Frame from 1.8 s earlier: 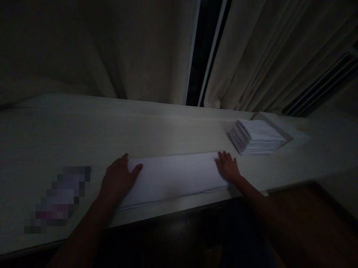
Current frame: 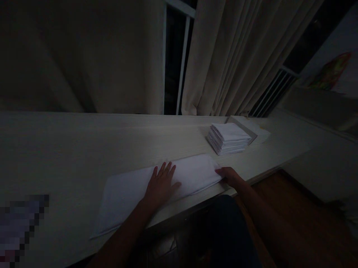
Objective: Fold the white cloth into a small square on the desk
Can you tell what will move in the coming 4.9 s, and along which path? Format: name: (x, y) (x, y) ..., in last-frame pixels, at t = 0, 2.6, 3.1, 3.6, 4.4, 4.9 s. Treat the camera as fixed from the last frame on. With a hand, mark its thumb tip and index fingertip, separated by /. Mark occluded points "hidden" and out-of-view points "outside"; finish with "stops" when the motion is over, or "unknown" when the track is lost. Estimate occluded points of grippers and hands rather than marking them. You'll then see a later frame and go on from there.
white cloth: (168, 183) (138, 195) (141, 194) (151, 192) (154, 192) (154, 191)
left hand: (180, 182)/(176, 167) (116, 200)/(119, 198) (111, 192)/(99, 191) (148, 199)/(144, 181) (156, 211)/(149, 186) (156, 212)/(150, 186)

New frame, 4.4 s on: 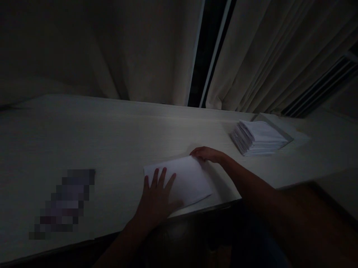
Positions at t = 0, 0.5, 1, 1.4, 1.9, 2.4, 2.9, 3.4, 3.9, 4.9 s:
left hand: (180, 201)/(175, 176) (180, 203)/(175, 177) (180, 200)/(175, 176) (180, 200)/(175, 176) (180, 201)/(175, 176) (181, 201)/(175, 176) (181, 201)/(175, 176) (179, 200)/(174, 176) (170, 193)/(172, 177) (152, 213)/(145, 217)
right hand: (193, 156)/(191, 156) (182, 153)/(193, 158) (195, 173)/(202, 178) (197, 168)/(201, 175) (193, 162)/(199, 167) (191, 157)/(196, 161) (195, 174)/(202, 159) (196, 203)/(197, 182) (184, 219)/(184, 199) (211, 197)/(208, 188)

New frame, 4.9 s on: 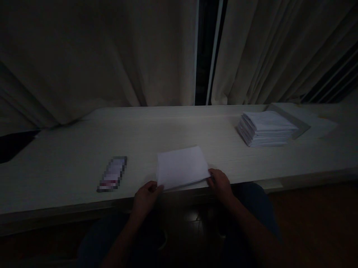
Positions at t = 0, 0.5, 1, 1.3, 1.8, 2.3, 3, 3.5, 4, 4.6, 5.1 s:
left hand: (163, 185)/(159, 188) (158, 183)/(157, 188) (158, 183)/(157, 187) (171, 178)/(170, 171) (182, 176)/(174, 161) (183, 177)/(173, 161) (183, 178)/(170, 160) (180, 182)/(161, 169) unknown
right hand: (211, 178)/(209, 171) (209, 176)/(207, 176) (210, 180)/(206, 175) (210, 174)/(206, 164) (188, 176)/(190, 162) (180, 160)/(182, 152) (159, 156)/(162, 156) (157, 154)/(160, 154) (151, 182)/(150, 173) (149, 159)/(153, 152) (197, 146)/(196, 147)

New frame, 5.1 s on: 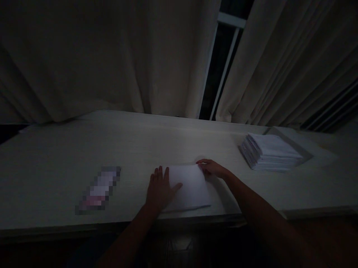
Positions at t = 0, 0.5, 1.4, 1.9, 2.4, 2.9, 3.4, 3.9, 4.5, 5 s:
white cloth: (182, 187) (183, 184) (183, 186) (183, 185) (183, 187) (183, 187) (183, 187) (187, 211) (190, 181) (193, 180)
left hand: (180, 182)/(166, 167) (181, 185)/(166, 169) (181, 184)/(167, 169) (181, 185)/(167, 169) (174, 185)/(169, 169) (179, 183)/(166, 169) (175, 200)/(169, 178) (147, 218)/(155, 204) (168, 164)/(163, 165) (184, 192)/(185, 177)
right hand: (200, 164)/(198, 164) (197, 166)/(202, 168) (197, 165)/(200, 167) (199, 164)/(199, 165) (165, 179)/(166, 169) (196, 177)/(199, 164) (199, 215)/(198, 190) (227, 219)/(220, 206) (215, 165)/(216, 165) (216, 201)/(217, 187)

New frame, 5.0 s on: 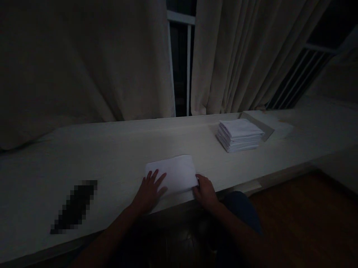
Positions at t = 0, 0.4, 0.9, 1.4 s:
right hand: (196, 188)/(195, 177) (195, 184)/(196, 175) (198, 184)/(199, 174) (174, 170)/(181, 158)

